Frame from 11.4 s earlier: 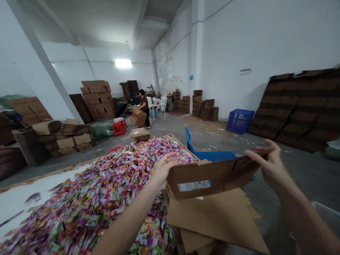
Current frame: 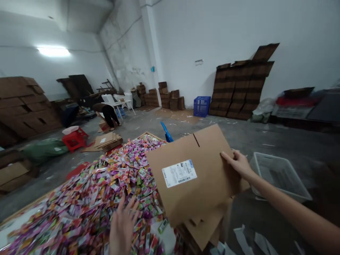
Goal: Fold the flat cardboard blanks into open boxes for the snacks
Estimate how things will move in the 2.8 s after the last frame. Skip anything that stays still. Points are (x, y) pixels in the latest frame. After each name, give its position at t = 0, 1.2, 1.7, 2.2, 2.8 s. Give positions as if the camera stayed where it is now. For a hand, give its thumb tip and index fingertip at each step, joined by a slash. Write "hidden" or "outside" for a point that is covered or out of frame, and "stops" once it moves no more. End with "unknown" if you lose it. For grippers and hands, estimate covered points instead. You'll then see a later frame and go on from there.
brown cardboard box with white label: (195, 174) (202, 172) (196, 174) (204, 178) (201, 175)
left hand: (113, 203)/(126, 191) (197, 156)/(188, 168) (196, 130)/(192, 131) (219, 162)/(203, 157) (208, 160)/(196, 153)
right hand: (222, 153)/(227, 158) (221, 142)/(217, 135) (199, 200)/(202, 182) (190, 195)/(201, 173) (180, 195)/(193, 185)

